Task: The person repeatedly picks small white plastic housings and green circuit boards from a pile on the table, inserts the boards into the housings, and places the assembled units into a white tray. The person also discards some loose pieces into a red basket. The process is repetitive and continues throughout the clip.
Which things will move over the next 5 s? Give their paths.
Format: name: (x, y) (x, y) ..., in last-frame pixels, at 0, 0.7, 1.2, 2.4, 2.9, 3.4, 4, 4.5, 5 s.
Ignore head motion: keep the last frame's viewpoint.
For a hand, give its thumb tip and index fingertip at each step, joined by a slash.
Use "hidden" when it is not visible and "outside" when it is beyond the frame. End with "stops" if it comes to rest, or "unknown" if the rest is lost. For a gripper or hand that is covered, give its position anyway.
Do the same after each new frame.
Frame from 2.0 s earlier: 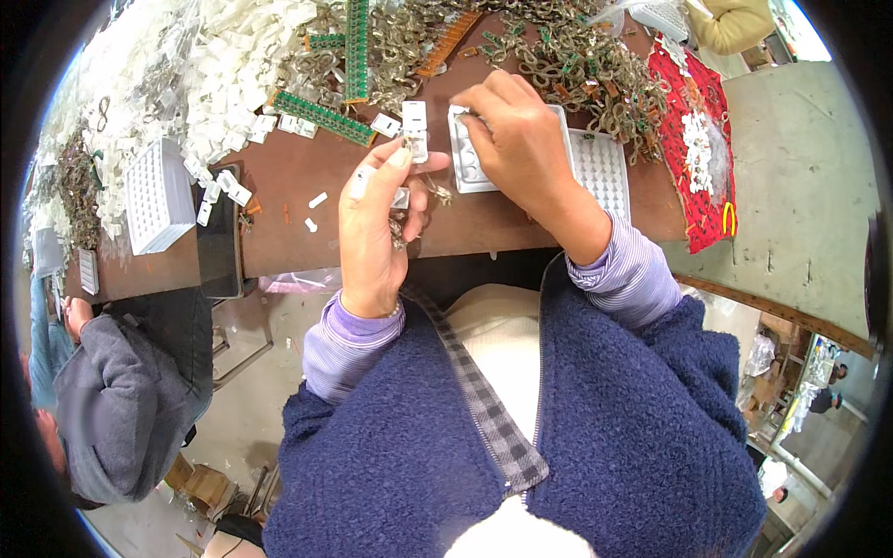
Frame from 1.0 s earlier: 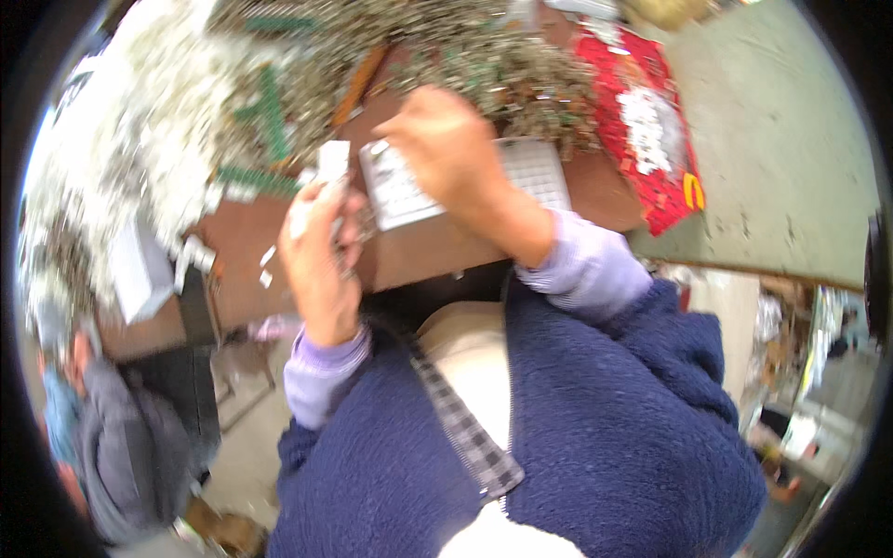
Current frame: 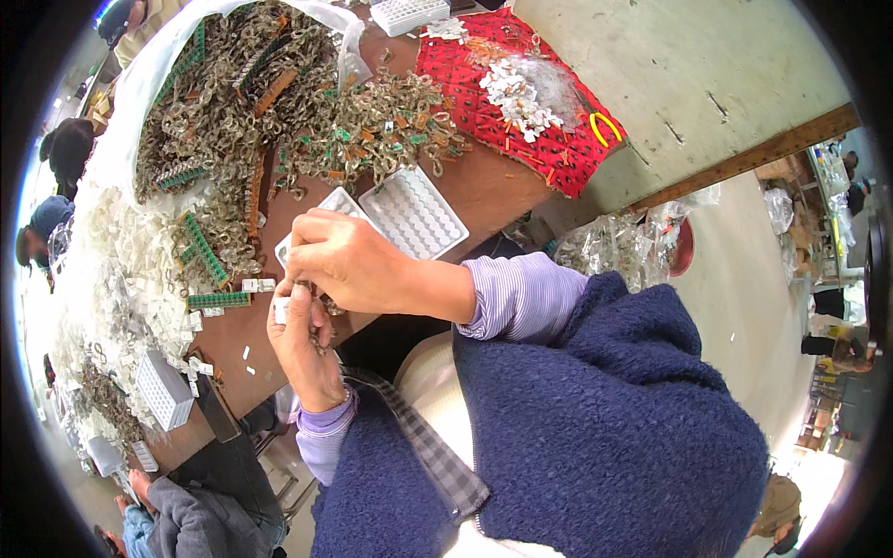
bunch of white housings with coiled wires: (287, 314) (317, 314) (327, 305) (386, 245) (364, 284) (332, 285) (327, 278) (327, 290) (314, 299)
white hinged housing with wired board: (287, 281) (342, 277) (347, 276) (427, 220) (399, 260) hidden hidden hidden hidden
small circuit board with coiled wire: hidden hidden hidden hidden hidden (381, 168) (378, 239) (363, 263) (331, 285)
left hand: (295, 288)/(301, 276) (335, 289)/(340, 275) (344, 284)/(344, 281) (413, 224)/(423, 210) (399, 268)/(393, 263) (278, 251)/(328, 250) (372, 252)/(364, 246) (358, 272)/(351, 258) (256, 300)/(257, 277)
right hand: (300, 282)/(302, 279) (351, 267)/(352, 258) (362, 294)/(360, 283) (456, 208)/(463, 196) (415, 269)/(417, 260) (394, 164)/(387, 160) (393, 250)/(380, 231) (376, 265)/(372, 265) (347, 284)/(345, 280)

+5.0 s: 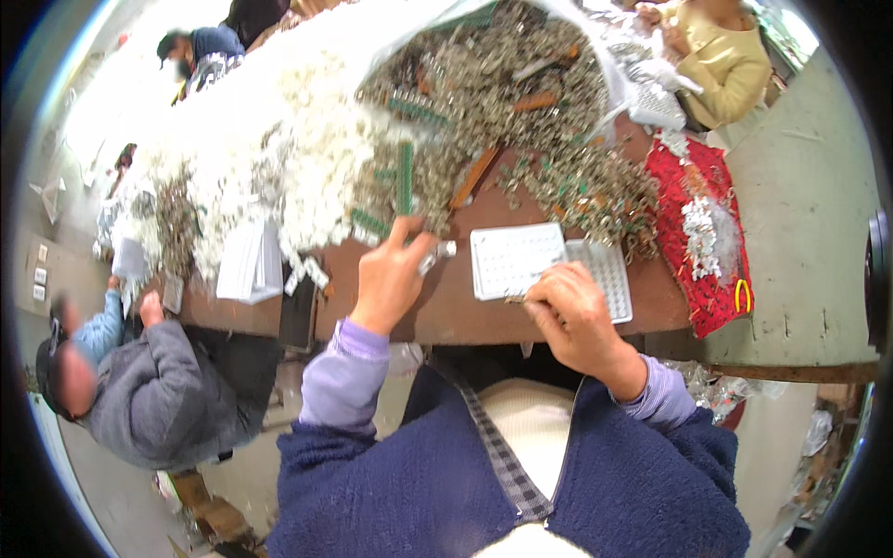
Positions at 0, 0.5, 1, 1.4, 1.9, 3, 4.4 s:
bunch of white housings with coiled wires: (494, 297) (483, 299) (484, 304) (501, 311) (504, 327) (501, 316) (399, 307)
white hinged plastic housing: (437, 252) (530, 282) (515, 301) (526, 311) (542, 319) (548, 294) (414, 254)
small circuit board with coiled wire: (519, 297) (547, 285) (527, 309) (536, 317) (549, 335) (543, 305) (413, 267)
left hand: (417, 257)/(434, 241) (531, 300)/(522, 266) (514, 313)/(497, 289) (529, 330)/(510, 305) (541, 339)/(530, 324) (539, 313)/(538, 306) (413, 272)/(412, 261)
right hand: (531, 305)/(535, 301) (558, 288)/(556, 289) (537, 302)/(539, 306) (547, 317)/(549, 317) (557, 348)/(561, 338) (551, 323)/(558, 318) (531, 287)/(518, 221)

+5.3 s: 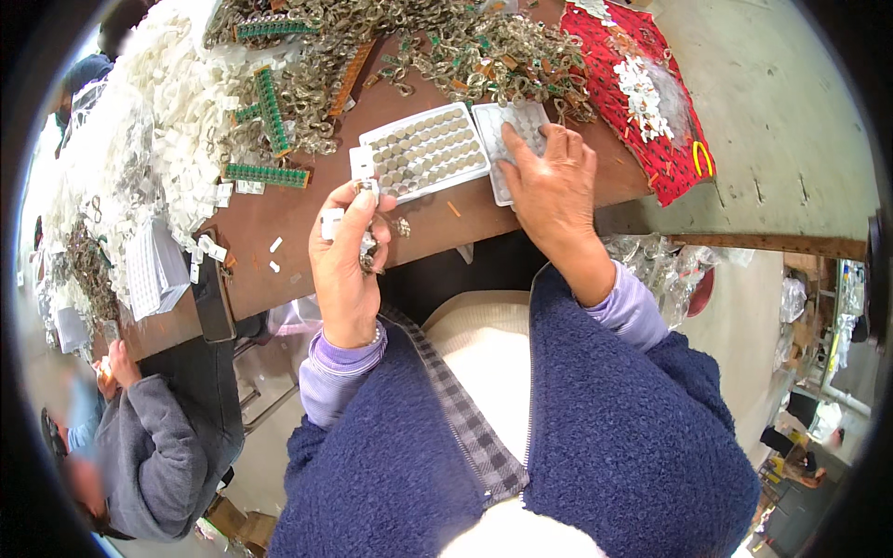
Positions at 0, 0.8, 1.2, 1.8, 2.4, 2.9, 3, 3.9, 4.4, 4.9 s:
bunch of white housings with coiled wires: (349, 234) (396, 225) (410, 224) (434, 221) (460, 217) (475, 210) (476, 211) (531, 170) (545, 172) (514, 187)
white hinged plastic housing: (364, 170) (426, 166) (456, 176) (489, 183) (517, 190) (522, 195) (521, 197) (572, 162) (588, 172) (569, 182)
small circuit board with coiled wire: (368, 187) (427, 182) (456, 198) hidden hidden hidden hidden hidden hidden hidden
empty white dimpled plastic tray: (515, 148) (535, 157) stops
left hand: (358, 197)/(361, 183) (423, 191)/(427, 184) (460, 209)/(447, 183) (480, 211)/(477, 197) (498, 207)/(501, 196) (516, 200)/(511, 195) (514, 198)/(513, 201) (572, 169)/(567, 151) (588, 186)/(587, 164) (557, 183)/(558, 170)
right hand: (506, 165)/(514, 130) (482, 165)/(475, 158) (474, 190)/(477, 179) (493, 205)/(501, 191) (533, 185)/(536, 173) (529, 217)/(543, 202) (529, 217)/(549, 208) (634, 139)/(640, 137) (600, 181)/(601, 178) (580, 193)/(597, 189)

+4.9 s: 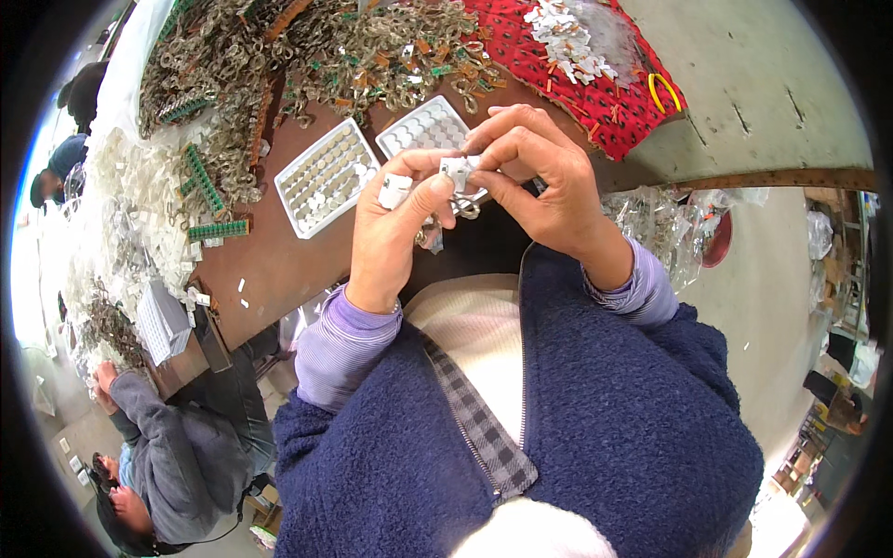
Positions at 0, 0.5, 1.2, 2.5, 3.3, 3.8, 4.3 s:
bunch of white housings with coiled wires: (398, 194) (381, 203) (391, 191) (301, 250) (210, 264) (282, 289) (296, 278)
white hinged plastic housing: (458, 170) (433, 191) hidden hidden hidden hidden hidden
white hinged plastic housing: hidden hidden hidden hidden hidden (294, 247) (318, 234)
small green circuit board with coiled wire: hidden hidden (494, 71) (335, 212) (344, 228) (294, 256) (334, 251)
left hand: (441, 177)/(450, 159) (423, 190)/(433, 186) (355, 131)/(393, 155) (330, 225)/(324, 215) (215, 247)/(207, 249) (301, 260)/(292, 240) (338, 253)/(312, 247)
right hand: (475, 179)/(488, 171) (443, 197)/(454, 187) (503, 79)/(504, 71) (353, 214)/(348, 208) (356, 228)/(350, 224) (293, 261)/(298, 264) (354, 251)/(347, 246)

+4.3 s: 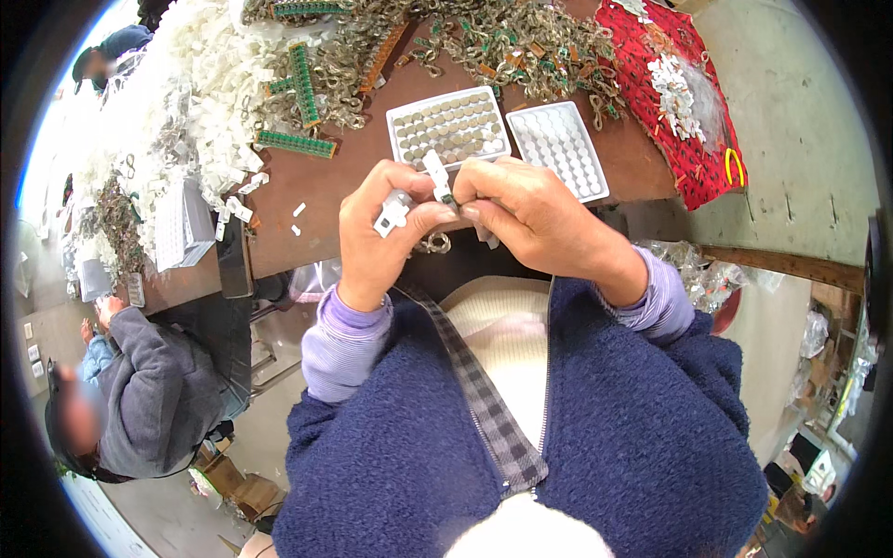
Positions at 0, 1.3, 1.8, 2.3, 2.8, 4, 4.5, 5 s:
bunch of white housings with coiled wires: (393, 215) (401, 211) (430, 202) (447, 204) (420, 207) (464, 203) (512, 191) (558, 172)
white hinged plastic housing: (438, 179) (425, 154) (471, 145) (488, 159) (465, 160) (523, 167) (564, 174) (610, 164)
small green circuit board with coiled wire: (449, 201) (432, 166) (473, 164) (484, 176) (462, 174) (515, 177) hidden hidden
left hand: (450, 204)/(424, 189) (418, 168)/(425, 162) (468, 177)/(465, 155) (497, 191)/(489, 170) (459, 185)/(467, 174) (511, 187)/(515, 179) (557, 175)/(555, 166) (601, 167)/(601, 156)
right hand: (471, 207)/(469, 200) (501, 141)/(494, 134) (492, 165)/(499, 154) (503, 178)/(501, 170) (493, 159)/(484, 137) (539, 174)/(542, 152) (572, 199)/(588, 181) (618, 168)/(629, 162)

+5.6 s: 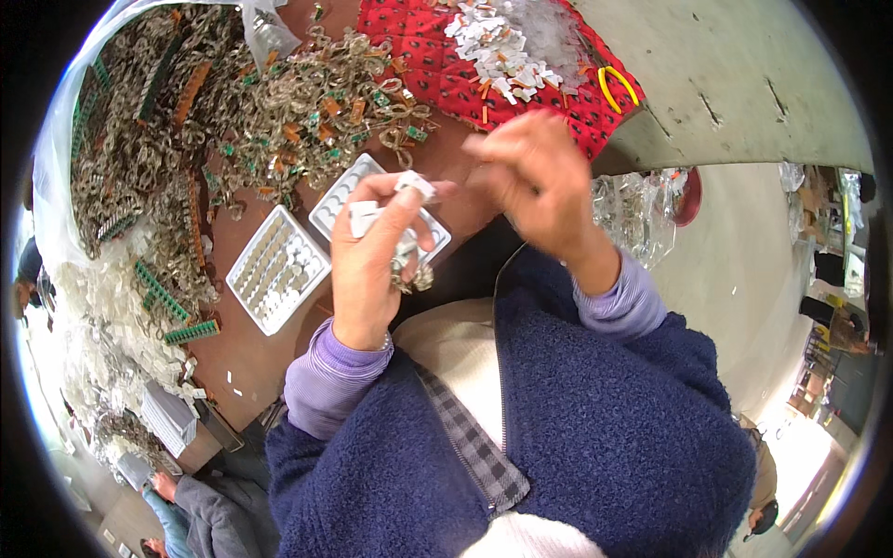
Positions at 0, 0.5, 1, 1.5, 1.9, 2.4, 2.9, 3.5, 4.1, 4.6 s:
bunch of white housings with coiled wires: (380, 229) (380, 231) (358, 268) (347, 282) (358, 291) (216, 385) hidden hidden hidden hidden
white hinged plastic housing: (414, 187) (426, 184) (413, 247) (375, 287) (391, 293) (231, 370) hidden hidden hidden hidden
small green circuit board with coiled wire: hidden hidden hidden (409, 127) (423, 126) (379, 75) (337, 73) (282, 296) (308, 326) (307, 315)
left hand: (408, 193)/(414, 187) (410, 192)/(428, 165) (397, 243)/(410, 235) (301, 236)/(352, 235) (325, 224)/(349, 247) (168, 348)/(190, 354) (78, 371)/(84, 373) (190, 323)/(184, 299) (312, 340)/(290, 315) (195, 365)/(188, 367)
right hand: (480, 166)/(484, 145) (486, 147)/(491, 138) (425, 250)/(435, 242) (416, 155)/(426, 133) (426, 144)/(429, 115) (384, 80)/(378, 60) (353, 51)/(329, 34) (299, 295)/(285, 280) (328, 321)/(320, 323) (319, 313)/(311, 314)

